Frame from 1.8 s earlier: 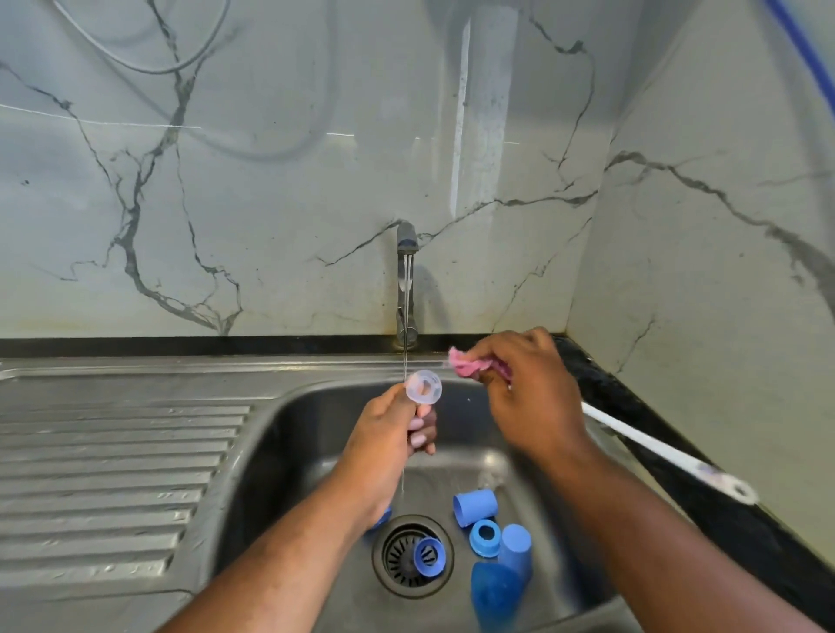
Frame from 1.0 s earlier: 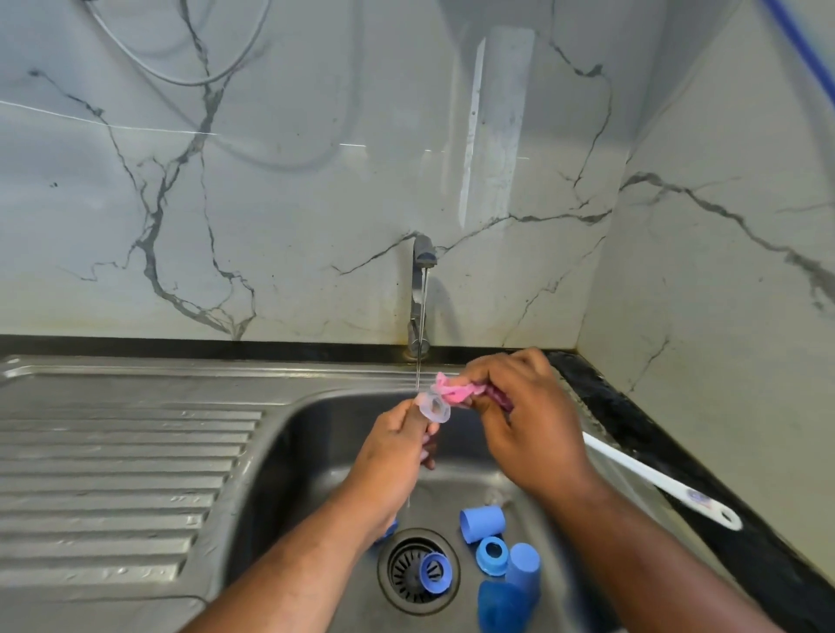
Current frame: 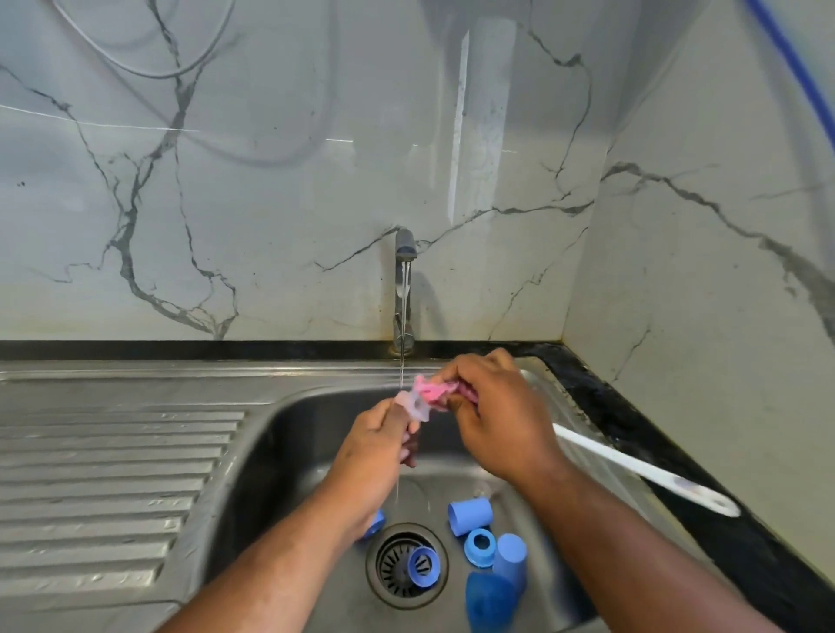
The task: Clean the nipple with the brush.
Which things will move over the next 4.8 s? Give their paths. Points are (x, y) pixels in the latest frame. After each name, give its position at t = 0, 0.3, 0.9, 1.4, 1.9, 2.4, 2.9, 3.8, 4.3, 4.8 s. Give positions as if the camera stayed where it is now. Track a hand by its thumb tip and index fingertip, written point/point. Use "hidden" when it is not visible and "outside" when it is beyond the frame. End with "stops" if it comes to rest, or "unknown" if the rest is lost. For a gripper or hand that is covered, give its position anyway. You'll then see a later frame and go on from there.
white-handled brush with pink sponge head: (571, 437) (547, 439) (578, 432) (597, 435) (602, 463) (590, 466) (587, 471) (582, 476) (581, 479) (582, 483)
clear silicone bottle nipple: (414, 405) (396, 410) (413, 404) (432, 421) (409, 415) (403, 410) (410, 404) (408, 388) (411, 396) (404, 402)
left hand: (403, 400)/(424, 426) (405, 404)/(429, 430) (424, 415)/(414, 396) (433, 426)/(436, 414) (410, 405)/(410, 395) (413, 413)/(401, 400) (407, 398)/(415, 394) (402, 383)/(410, 371) (420, 374)/(404, 392) (401, 390)/(410, 389)
right hand: (450, 399)/(430, 383) (432, 407)/(411, 390) (457, 401)/(430, 382) (472, 393)/(452, 373) (462, 425)/(447, 408) (453, 427)/(440, 412) (449, 430)/(438, 419) (443, 438)/(433, 427) (443, 438)/(434, 431) (443, 441)/(435, 437)

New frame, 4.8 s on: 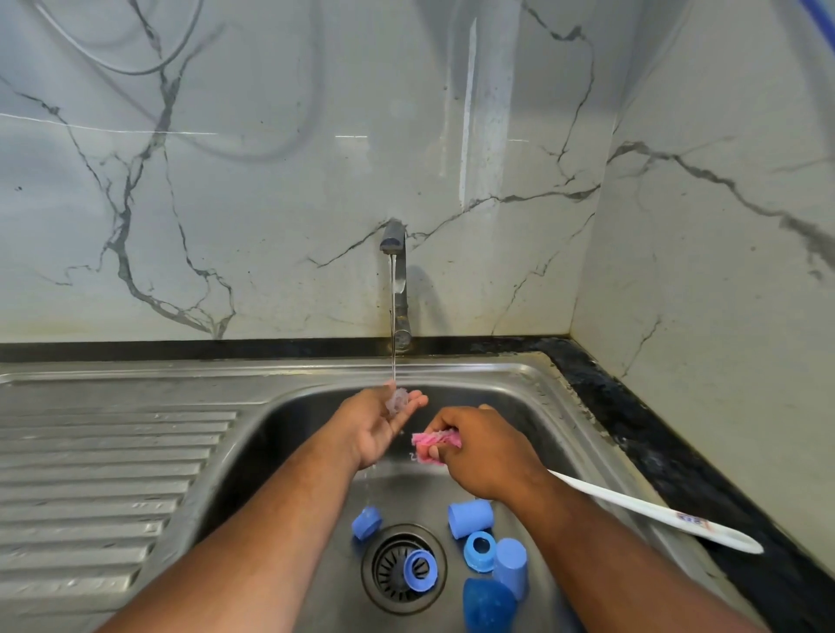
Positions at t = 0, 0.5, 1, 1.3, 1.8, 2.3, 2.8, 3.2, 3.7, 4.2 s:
white-handled brush with pink sponge head: (582, 487) (582, 489) (580, 488) (577, 487) (574, 486) (565, 487) (564, 484) (562, 483) (602, 494) (594, 493)
clear silicone bottle nipple: (397, 401) (404, 385) (394, 383) (398, 390) (398, 394) (285, 373) (260, 379) stops
blue bottle collar ring: (367, 522) (367, 522) (367, 522) (367, 522) (367, 522) (367, 522) (367, 522) (367, 522) (367, 522) (395, 573)
left hand: (395, 389)/(405, 387) (414, 372)/(404, 376) (412, 373)/(419, 366) (400, 383)/(403, 374) (396, 385)/(403, 376) (292, 375)/(285, 356) (258, 384)/(256, 365) (266, 379)/(253, 361) (397, 492)/(402, 467) (402, 572)/(406, 548)
right hand: (435, 442)/(427, 437) (433, 447)/(425, 439) (432, 447)/(425, 443) (429, 446)/(424, 441) (427, 446)/(418, 440) (409, 461)/(404, 455) (407, 463)/(401, 455) (407, 461)/(401, 451) (456, 433)/(447, 417) (449, 437)/(438, 419)

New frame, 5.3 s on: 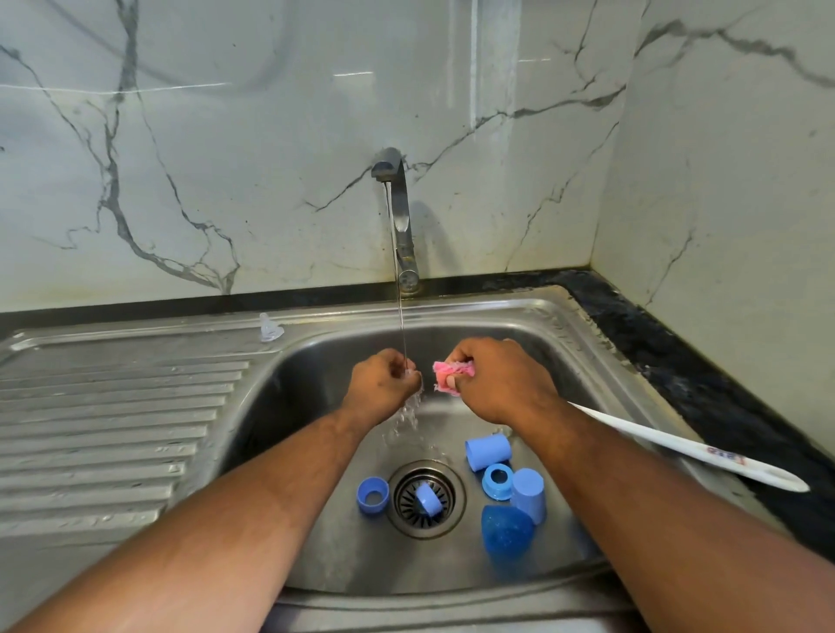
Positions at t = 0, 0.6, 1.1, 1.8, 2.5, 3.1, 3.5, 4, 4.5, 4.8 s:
white-handled brush with pink sponge head: (613, 423) (604, 403) (581, 384) (591, 388) (570, 371) (570, 367) (570, 365) (564, 356) (592, 350) (568, 345)
clear silicone bottle nipple: (410, 378) (382, 332) (399, 354) (414, 343) (407, 338) (408, 339) (402, 338) (406, 335) (411, 342) (403, 344)
left hand: (415, 376)/(411, 372) (397, 342)/(387, 322) (412, 366)/(397, 337) (415, 340)/(429, 342) (401, 328)/(416, 334) (406, 333)/(421, 337) (395, 327)/(420, 326) (404, 321)/(424, 321) (401, 343)/(412, 349) (401, 325)/(419, 340)
right hand: (454, 377)/(448, 362) (457, 340)/(431, 294) (426, 337)/(401, 321) (430, 330)/(423, 311) (422, 339)/(411, 309) (421, 338)/(416, 312) (428, 327)/(420, 300) (428, 330)/(422, 308) (451, 321)/(436, 300) (443, 336)/(420, 317)

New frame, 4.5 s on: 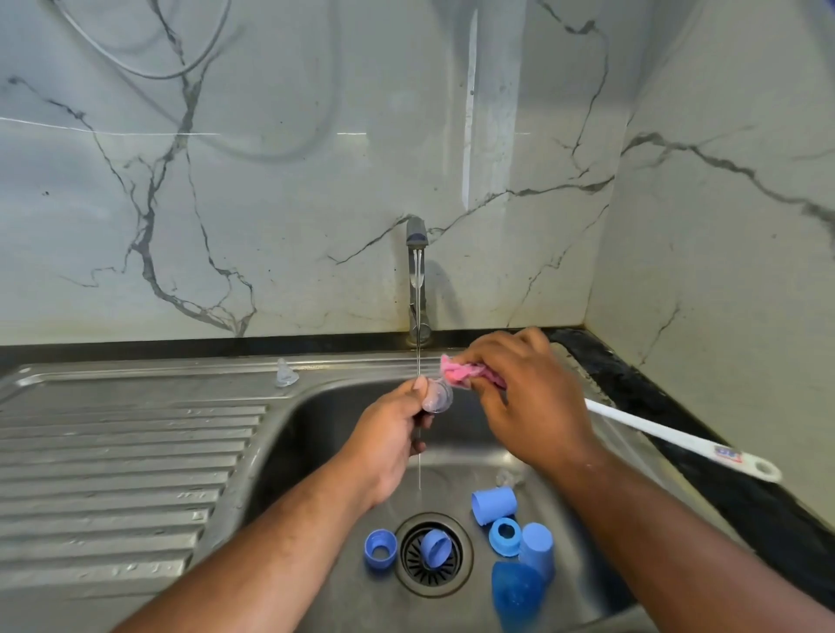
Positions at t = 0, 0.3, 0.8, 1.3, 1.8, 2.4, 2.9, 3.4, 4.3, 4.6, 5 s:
white-handled brush with pink sponge head: (605, 411) (583, 405) (585, 416) (603, 413) (590, 416) (591, 406) (587, 402) (574, 396) (597, 424) (616, 423) (590, 421)
clear silicone bottle nipple: (436, 395) (429, 397) (418, 371) (417, 372) (418, 379) (425, 392) (432, 395) (435, 409) (436, 387) stops
left hand: (425, 396)/(438, 403) (428, 379)/(445, 394) (413, 362)/(435, 376) (407, 355)/(427, 379) (416, 376)/(435, 376) (429, 388)/(444, 391) (432, 375)/(435, 411) (442, 388)/(447, 416) (430, 372)/(441, 386) stops
right hand: (474, 378)/(462, 358) (467, 391)/(446, 373) (448, 398)/(441, 380) (452, 400)/(446, 383) (459, 377)/(453, 356) (469, 387)/(451, 368) (473, 375)/(457, 357) (461, 384)/(444, 366) (454, 384)/(449, 363) (471, 371)/(470, 356) (447, 391)/(447, 371)

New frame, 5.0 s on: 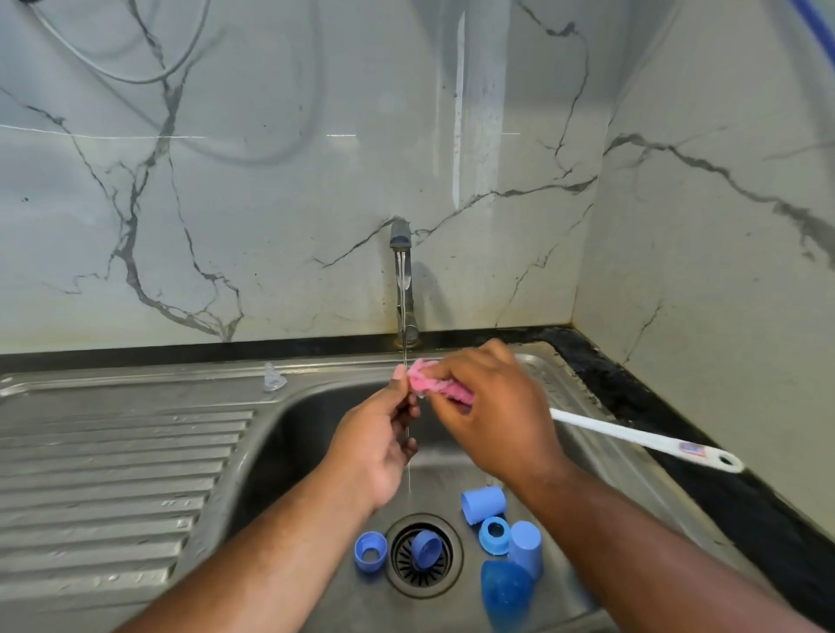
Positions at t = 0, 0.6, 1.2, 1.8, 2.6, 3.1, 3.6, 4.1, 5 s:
clear silicone bottle nipple: (416, 386) (403, 385) (427, 405) (407, 397) (420, 396) (410, 389) (406, 393) stops
left hand: (410, 375)/(429, 385) (400, 366)/(413, 392) (444, 422)/(416, 381) (411, 395)/(430, 391) (416, 366)/(431, 410) (408, 364)/(420, 401) (408, 367)/(423, 405) (409, 371)/(425, 402) (413, 379)/(437, 413)
right hand: (431, 392)/(431, 372) (448, 376)/(448, 361) (454, 392)/(433, 370) (425, 407)/(417, 377) (438, 386)/(435, 370) (428, 389)/(427, 373) (425, 395)/(420, 373) (427, 394)/(420, 377) (420, 396)/(415, 382)

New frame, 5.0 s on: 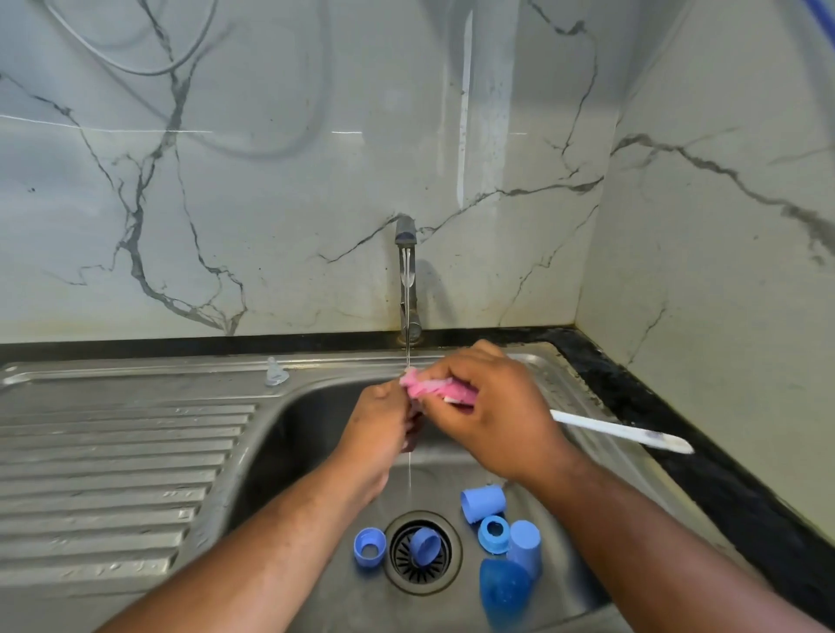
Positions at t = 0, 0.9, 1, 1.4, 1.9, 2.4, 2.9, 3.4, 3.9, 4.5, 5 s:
white-handled brush with pink sponge head: (558, 416) (573, 421) (588, 425) (580, 413) (581, 422) (580, 416) (604, 444) (589, 452) stops
clear silicone bottle nipple: (411, 393) (420, 395) (423, 396) (423, 389) (420, 391) (434, 404) (410, 411) (411, 393) (414, 394) (407, 380) (408, 383)
left hand: (416, 375)/(440, 410) (417, 371)/(429, 414) (421, 371)/(421, 419) (412, 365)/(443, 403) (419, 388)/(426, 385) (428, 399)/(442, 395) (412, 404)/(413, 401) (420, 393)/(410, 386) (429, 390)/(412, 394) (397, 377)/(413, 377) (405, 375)/(420, 382)
right hand: (423, 392)/(418, 378) (436, 387)/(439, 381) (445, 378)/(446, 372) (443, 388)/(443, 373) (441, 400)/(444, 389) (448, 382)/(445, 364) (451, 408)/(456, 402) (442, 449)/(444, 440) (439, 454)/(445, 446) stops

